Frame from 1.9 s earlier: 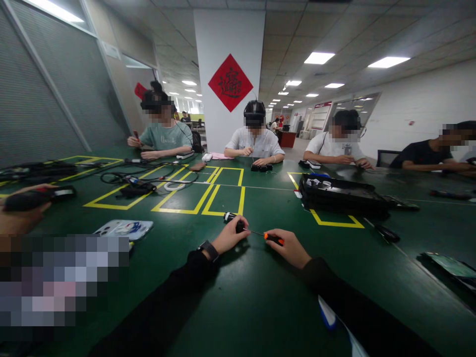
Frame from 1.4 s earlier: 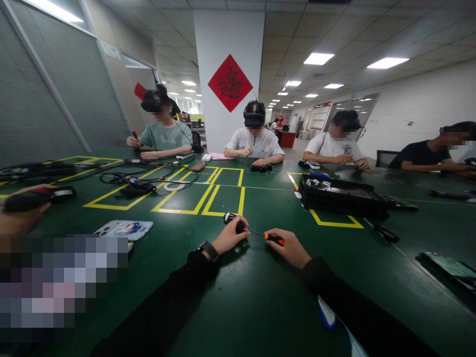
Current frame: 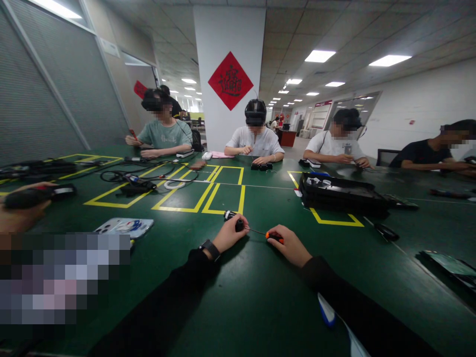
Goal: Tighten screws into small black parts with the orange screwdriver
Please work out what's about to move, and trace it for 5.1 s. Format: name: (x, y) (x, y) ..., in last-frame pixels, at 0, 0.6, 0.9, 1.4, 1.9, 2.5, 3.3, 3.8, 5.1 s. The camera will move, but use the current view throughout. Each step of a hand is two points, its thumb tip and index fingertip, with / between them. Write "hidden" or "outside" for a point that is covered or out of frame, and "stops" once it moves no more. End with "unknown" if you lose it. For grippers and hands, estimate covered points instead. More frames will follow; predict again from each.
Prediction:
small black part with white label: (239, 225) (238, 219) (260, 233) (313, 224) (322, 226) (346, 225) (379, 230) (379, 230) (375, 232)
left hand: (248, 230)/(248, 225) (247, 218)/(245, 217) (255, 220)/(264, 219) (251, 243)/(249, 229) (249, 239)/(246, 232) (250, 232)/(246, 232) (277, 242)/(278, 250) (271, 238)/(271, 245) (261, 229)/(262, 239)
right hand: (270, 240)/(269, 236) (271, 239)/(270, 231) (258, 246)/(258, 224) (316, 228)/(308, 220) (315, 226)/(319, 215) (342, 229)/(341, 220) (277, 254)/(273, 254) (277, 242)/(272, 244) (384, 236)/(383, 233)

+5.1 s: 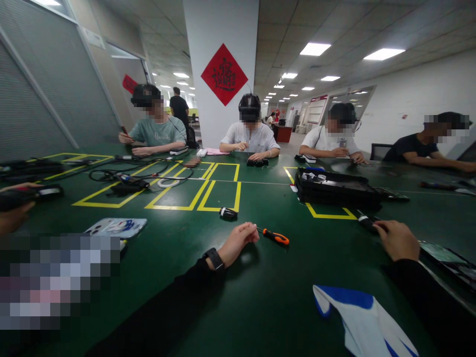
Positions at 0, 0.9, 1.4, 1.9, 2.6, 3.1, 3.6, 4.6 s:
orange and black screwdriver: (272, 236) (272, 236) (272, 236) (272, 236) (272, 236) (266, 232) (266, 221) (272, 224)
small black part with white label: (228, 214) (228, 214) (228, 214) (230, 215) (229, 216) (231, 214) (245, 214) (243, 217)
left hand: (256, 225)/(258, 235) (256, 226)/(257, 235) (258, 227)/(258, 236) (226, 208)/(224, 207) (232, 222)/(232, 212) (235, 219)/(231, 215) (241, 209)/(250, 210) (237, 210)/(249, 209)
right hand: (377, 227)/(376, 225) (380, 228)/(379, 224) (365, 224)/(368, 215) (360, 223)/(364, 219) (363, 214)/(375, 207) (266, 241)/(268, 234) (268, 225)/(262, 223) (277, 217)/(267, 222)

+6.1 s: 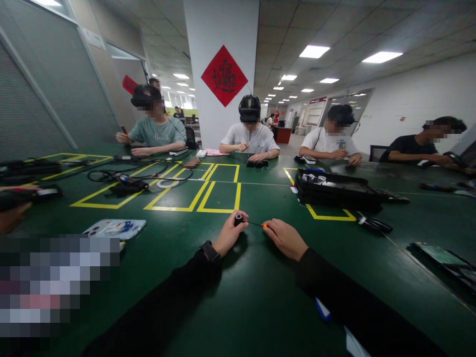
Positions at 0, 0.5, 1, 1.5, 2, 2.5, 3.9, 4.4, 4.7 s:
left hand: (246, 224)/(248, 218) (250, 228)/(248, 221) (249, 228)/(246, 223) (246, 222)/(243, 222) (248, 224)/(245, 223) (248, 225)/(245, 223) (231, 210)/(242, 224) (243, 218)/(244, 221) (246, 222)/(244, 222)
right hand: (267, 230)/(264, 229) (266, 234)/(262, 229) (264, 236)/(260, 232) (265, 234)/(263, 237) (263, 234)/(262, 239) (269, 231)/(265, 233) (267, 229)/(264, 236) (265, 236)/(264, 229) (266, 232)/(262, 234)

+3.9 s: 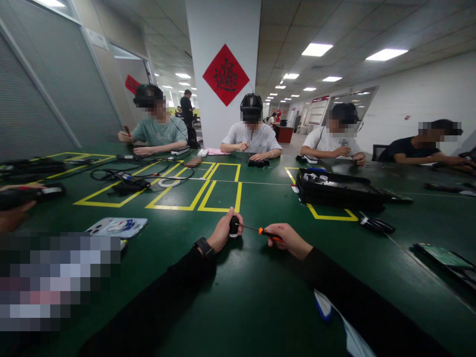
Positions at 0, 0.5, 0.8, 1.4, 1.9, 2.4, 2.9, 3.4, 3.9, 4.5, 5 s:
left hand: (232, 209)/(243, 223) (244, 217)/(245, 220) (246, 221)/(245, 221) stops

